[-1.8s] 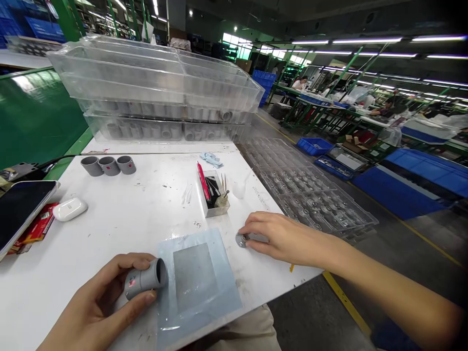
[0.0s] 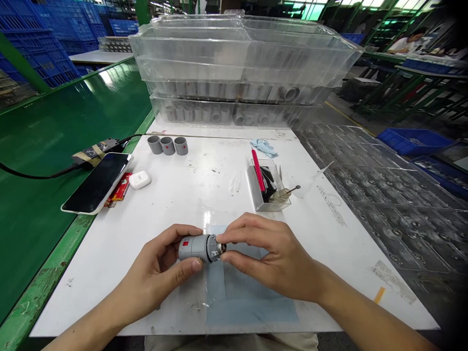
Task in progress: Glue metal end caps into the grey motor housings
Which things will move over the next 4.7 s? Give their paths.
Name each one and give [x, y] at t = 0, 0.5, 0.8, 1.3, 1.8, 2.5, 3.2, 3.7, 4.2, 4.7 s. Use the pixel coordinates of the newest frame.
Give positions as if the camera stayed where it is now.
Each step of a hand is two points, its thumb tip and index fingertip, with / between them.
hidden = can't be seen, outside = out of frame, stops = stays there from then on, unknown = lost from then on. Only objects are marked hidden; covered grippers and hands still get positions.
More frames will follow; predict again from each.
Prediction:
grey motor housing with red mark: [193, 249] [192, 250] [192, 248] [215, 251] [234, 267] [231, 256] [230, 253] [237, 267] [240, 275] [241, 275]
grey metal end cap: [214, 249] [212, 250] [211, 247] [226, 259] [234, 266] [230, 258] [229, 256] [237, 268] hidden hidden
thin metal applicator rod: [290, 190] [290, 190] [290, 190] [290, 190] [290, 190] [341, 211] [265, 248] [328, 181] [363, 207] [263, 266]
left hand: [203, 254]/[201, 234] [203, 255]/[202, 236] [205, 253]/[203, 234] [223, 259]/[223, 215] [225, 277]/[241, 240] [227, 268]/[232, 229] [231, 265]/[231, 227] [225, 275]/[240, 242] [221, 278]/[248, 251] [221, 279]/[247, 251]
right hand: [227, 256]/[216, 240] [224, 259]/[214, 242] [219, 252]/[216, 241] [240, 278]/[222, 266] [294, 222]/[288, 225] [353, 207]/[354, 205] [270, 249]/[267, 244] [339, 178]/[336, 181] [371, 209]/[370, 204] [264, 265]/[261, 270]

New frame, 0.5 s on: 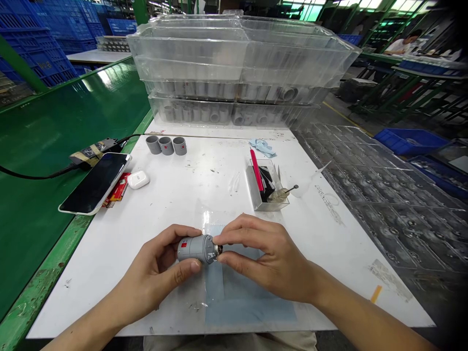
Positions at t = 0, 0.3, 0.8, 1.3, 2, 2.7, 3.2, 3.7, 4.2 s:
grey motor housing with red mark: [191, 250] [190, 247] [214, 251] [233, 266] [230, 256] [229, 253] [235, 267] [239, 275] [239, 274]
grey metal end cap: [211, 250] [210, 247] [225, 259] [233, 265] [229, 258] [228, 255] [235, 268] hidden hidden
thin metal applicator rod: [289, 190] [289, 190] [289, 190] [289, 190] [338, 210] [264, 247] [326, 180] [360, 206] [261, 265]
left hand: [202, 254]/[200, 236] [204, 253]/[202, 234] [222, 259]/[222, 214] [224, 277]/[239, 239] [226, 268]/[231, 229] [229, 265]/[230, 226] [224, 274]/[239, 241] [220, 278]/[247, 250] [220, 279]/[246, 250]
right hand: [223, 259]/[213, 242] [218, 252]/[215, 241] [239, 278]/[221, 266] [292, 222]/[286, 224] [350, 206]/[351, 204] [269, 248]/[265, 244] [336, 178]/[334, 181] [367, 208]/[367, 203] [263, 265]/[260, 269]

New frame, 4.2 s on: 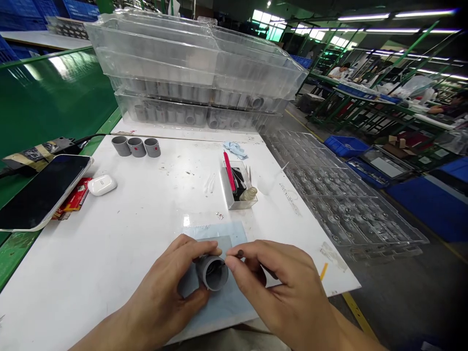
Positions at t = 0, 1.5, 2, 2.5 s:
right hand: [232, 259]/[230, 263] [269, 186]/[272, 187] [271, 181]/[274, 188] [269, 181]/[271, 179]

